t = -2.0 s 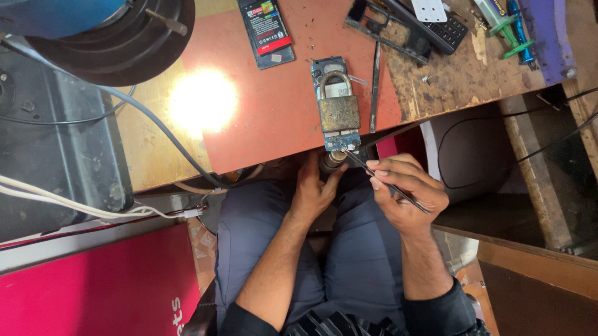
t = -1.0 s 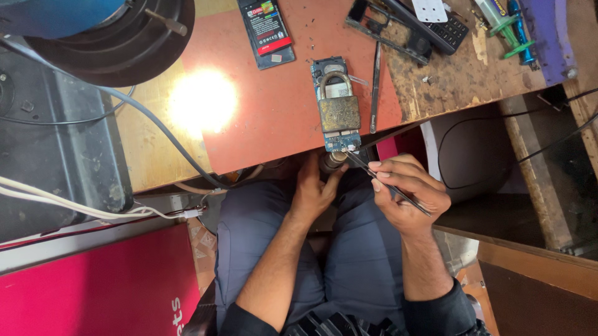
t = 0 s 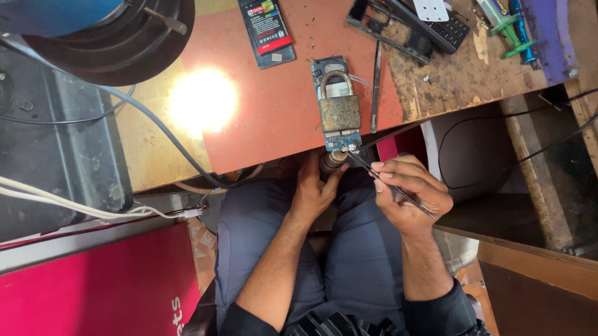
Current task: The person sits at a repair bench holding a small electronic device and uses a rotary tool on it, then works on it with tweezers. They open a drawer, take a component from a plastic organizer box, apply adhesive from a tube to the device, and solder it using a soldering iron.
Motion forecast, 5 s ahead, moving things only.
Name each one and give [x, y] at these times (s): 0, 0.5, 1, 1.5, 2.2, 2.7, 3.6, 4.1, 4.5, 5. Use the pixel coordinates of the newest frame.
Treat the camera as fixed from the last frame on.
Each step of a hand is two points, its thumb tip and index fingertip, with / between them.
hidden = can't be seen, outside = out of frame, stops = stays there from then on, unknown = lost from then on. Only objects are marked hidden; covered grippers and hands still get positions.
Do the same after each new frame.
hot air gun handpiece with metal nozzle: [334, 161] [334, 161] [334, 161] [333, 161] [333, 161] [332, 161] [310, 192] [247, 244] hidden hidden
black tweezers: [391, 183] [390, 183] [389, 183] [387, 184] [386, 185] [386, 186] [495, 144] [563, 118] outside outside
left hand: [345, 167]/[330, 150] [345, 166]/[331, 150] [345, 167]/[332, 152] [345, 167]/[331, 151] [343, 166]/[331, 150] [343, 166]/[331, 150] [329, 200]/[324, 181] [268, 293]/[259, 227] unknown
right hand: [375, 178]/[384, 174] [373, 178]/[382, 173] [373, 177]/[380, 173] [373, 178]/[378, 175] [371, 180]/[376, 177] [372, 180]/[376, 178] [480, 135]/[489, 127] [541, 101]/[551, 93] outside outside

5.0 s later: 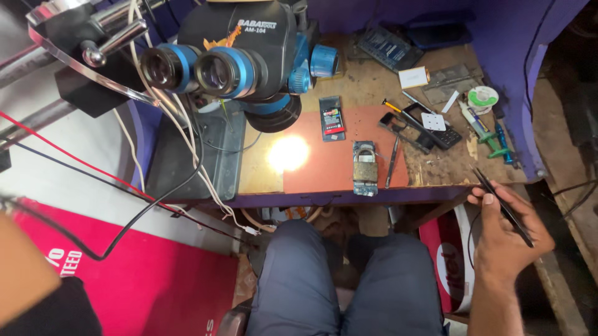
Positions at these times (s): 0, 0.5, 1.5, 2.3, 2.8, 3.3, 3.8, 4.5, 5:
black tweezers: [504, 207] [517, 198] [467, 125] [430, 122] hidden hidden hidden hidden hidden
wooden drawer: [322, 199] [322, 199] [322, 199] [323, 212] [322, 227] [320, 218] stops
bunch of white and blue component cards: hidden hidden hidden [377, 180] [377, 180] [367, 209] [347, 199] [305, 218] [263, 212]
left hand: [20, 239]/[41, 205] [104, 168]/[109, 144] [244, 194]/[241, 180] [326, 238]/[326, 239] [330, 286]/[328, 277] [323, 221]/[312, 203] [317, 221]/[302, 213] [306, 224]/[284, 200] [268, 218]/[254, 203]
right hand: [490, 195]/[495, 190] [502, 186]/[507, 183] [456, 124]/[456, 116] [423, 213]/[422, 212] [401, 226]/[414, 212] [384, 229]/[403, 212] [362, 217]/[379, 190] [311, 215]/[305, 216] [404, 221]/[418, 215]

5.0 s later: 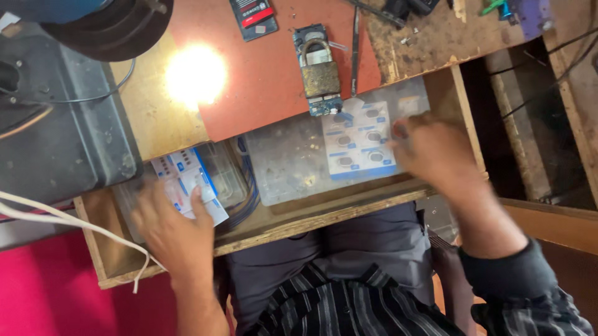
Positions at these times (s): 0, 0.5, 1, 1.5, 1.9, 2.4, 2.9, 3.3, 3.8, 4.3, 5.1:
left hand: [199, 195]/[168, 183] [274, 189]/[262, 202] stops
right hand: [388, 143]/[403, 128] [445, 36]/[438, 22] [439, 35]/[436, 25] [430, 43]/[433, 39] [429, 38]/[428, 34] [438, 39]/[435, 34] [433, 43]/[426, 37] [433, 43]/[427, 37] [436, 46]/[426, 37] [440, 37]/[433, 29] [456, 106]/[454, 95]

